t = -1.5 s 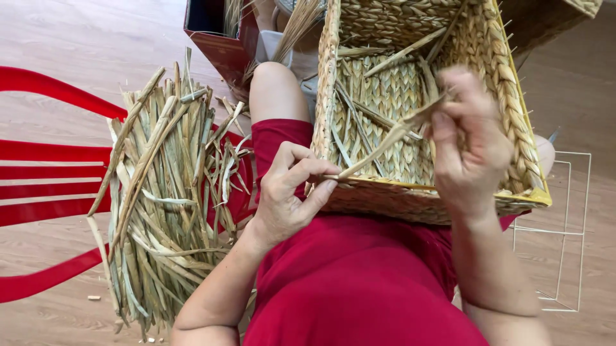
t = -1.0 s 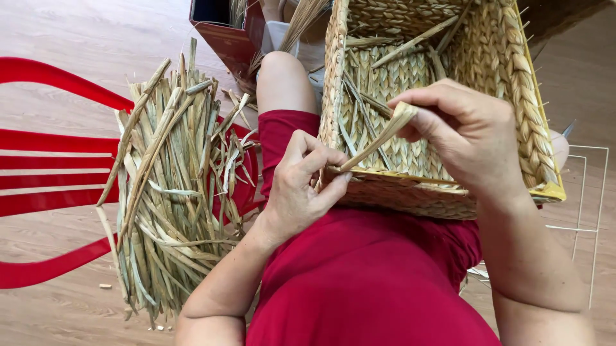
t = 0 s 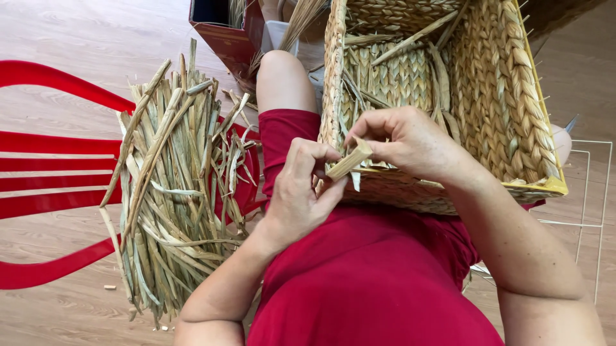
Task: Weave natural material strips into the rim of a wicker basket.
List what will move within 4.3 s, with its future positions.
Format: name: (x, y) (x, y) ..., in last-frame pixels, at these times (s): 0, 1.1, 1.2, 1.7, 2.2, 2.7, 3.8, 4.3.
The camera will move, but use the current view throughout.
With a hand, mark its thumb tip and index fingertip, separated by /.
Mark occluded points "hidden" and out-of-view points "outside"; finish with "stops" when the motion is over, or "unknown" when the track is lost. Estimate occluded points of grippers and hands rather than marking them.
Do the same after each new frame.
woven wicker basket: (435, 96) (441, 98) (442, 99) (445, 99) (449, 95) (449, 93) (451, 99) (447, 101)
short dried fiber strip: (350, 161) (349, 220) (354, 225) (396, 183) (366, 135) (365, 137) (357, 170) (397, 208)
left hand: (339, 176)/(330, 151) (341, 171)/(340, 154) (341, 177)/(343, 157) (353, 173)/(351, 160) (360, 174)/(352, 156) (354, 173)/(346, 152) (352, 160)/(343, 152) (343, 171)/(365, 165)
right hand: (360, 145)/(351, 145) (353, 275)/(347, 264) (368, 286)/(358, 275) (414, 190)/(417, 171) (378, 114)/(371, 100) (372, 120)/(363, 119) (360, 192)/(364, 189) (421, 249)/(433, 244)

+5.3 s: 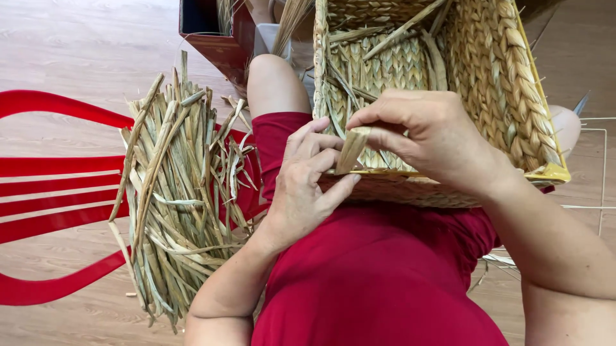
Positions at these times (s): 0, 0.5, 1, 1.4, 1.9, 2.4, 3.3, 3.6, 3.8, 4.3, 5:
short dried fiber strip: (352, 148) (351, 147) (350, 160) (351, 156) (357, 182) (362, 204) (353, 154) (351, 163) (349, 157) (353, 166) (357, 167)
left hand: (352, 179)/(345, 162) (345, 177)/(338, 153) (346, 184)/(347, 161) (343, 165)/(343, 166) (342, 157)/(337, 157) (345, 174)/(354, 166) (351, 180)/(343, 165) (345, 177)/(338, 155) (346, 176)/(334, 156) (350, 181)/(337, 160) (350, 166)/(347, 167)
right hand: (364, 130)/(354, 117) (360, 134)/(353, 129) (362, 155)/(358, 150) (377, 160)/(373, 133) (370, 198)/(372, 197) (376, 247)/(379, 246) (367, 140)/(352, 131) (357, 156)/(345, 145) (356, 146)/(348, 137) (360, 160)/(354, 155) (360, 185)/(358, 179)

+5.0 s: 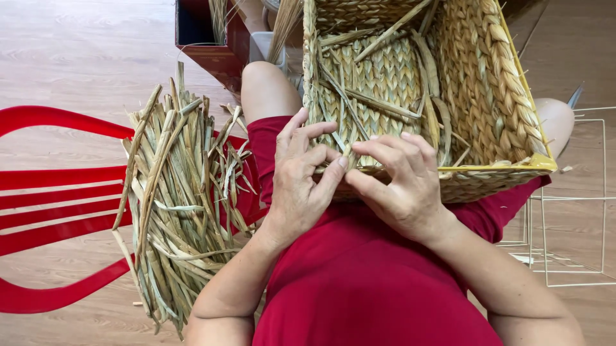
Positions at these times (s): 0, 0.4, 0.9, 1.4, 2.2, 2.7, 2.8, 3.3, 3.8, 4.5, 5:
short dried fiber strip: (350, 161) (350, 165) (362, 182) (367, 187) (354, 157) (350, 160) (350, 159) (353, 162) (361, 162) (365, 178) (371, 176)
left hand: (344, 161)/(341, 162) (343, 163)/(339, 164) (346, 166)/(340, 157) (347, 168)/(357, 161) (351, 165)/(349, 163) (355, 173)/(347, 161) (357, 175)/(346, 159) (353, 171)/(348, 159) (348, 157)/(345, 161) (349, 161)/(345, 150) (350, 170)/(366, 159)
right hand: (355, 180)/(352, 173) (361, 183)/(356, 181) (374, 196)/(377, 196) (380, 217)/(382, 217) (372, 140)/(343, 136) (360, 150)/(352, 140) (361, 150)/(353, 142) (365, 157)/(362, 151) (376, 183)/(378, 162) (369, 189)/(378, 182) (375, 186)/(385, 179)

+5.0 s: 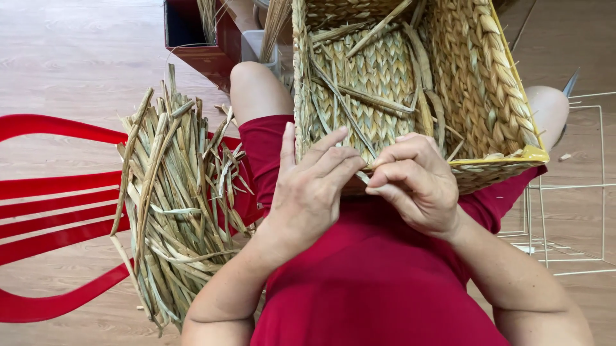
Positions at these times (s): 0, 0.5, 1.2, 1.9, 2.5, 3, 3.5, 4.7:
woven wicker basket: (409, 82) (393, 80) (383, 59) (399, 76) (397, 82) (397, 82) (397, 82) (391, 83)
short dried fiber strip: (363, 177) (348, 175) (362, 182) (356, 192) (350, 178) (350, 178) (350, 178) (345, 183)
long dried fiber strip: (377, 101) (377, 101) (376, 103) (479, 66) (593, 202) (584, 183) (511, 200) (478, 183)
left hand: (342, 171)/(357, 160) (345, 171)/(348, 167) (357, 173)/(357, 168) (356, 200)/(351, 175) (487, 198)/(506, 157) (438, 222)/(442, 207) (365, 198)/(361, 189) (340, 167)/(344, 157)
right hand: (367, 187)/(376, 180) (423, 32)/(412, 32) (394, 116)/(397, 105) outside/(605, 111) outside outside outside (398, 186)/(400, 174)

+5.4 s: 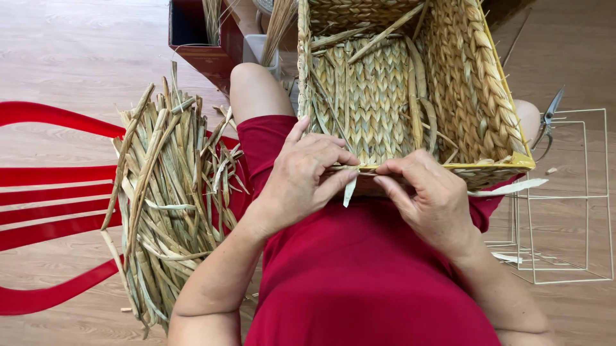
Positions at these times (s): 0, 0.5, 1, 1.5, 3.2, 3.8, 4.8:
short dried fiber strip: (349, 190) (360, 174) (376, 170) hidden hidden hidden hidden
long dried fiber strip: (467, 192) (461, 187) (480, 196) (447, 204) (431, 56) (368, 46) (343, 104)
left hand: (352, 176)/(349, 163) (351, 168)/(351, 162) (355, 164)/(350, 165) (358, 162)/(348, 158) (359, 162)/(352, 159) (351, 160)/(343, 159) (348, 156)/(340, 157)
right hand: (380, 180)/(385, 167) (359, 184)/(362, 177) (382, 180)/(390, 160) (557, 253)/(544, 248) unknown

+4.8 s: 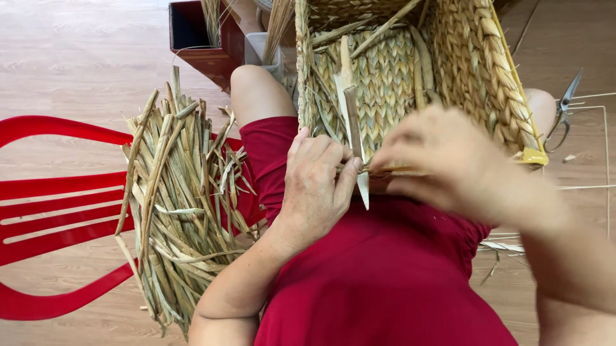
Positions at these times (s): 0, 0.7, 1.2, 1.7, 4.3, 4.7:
woven wicker basket: (409, 85) (404, 88) (408, 85) (411, 80) (418, 57) (419, 60)
long dried fiber strip: (350, 111) (432, 269) (495, 254) (521, 170) (408, 44) (410, 40)
left hand: (356, 161)/(349, 162) (354, 162)/(348, 163) (360, 171)/(362, 161) (355, 166)/(357, 145) (363, 133)/(359, 139) (361, 133)/(358, 136)
right hand: (383, 171)/(376, 146) (417, 225)/(400, 212) unknown

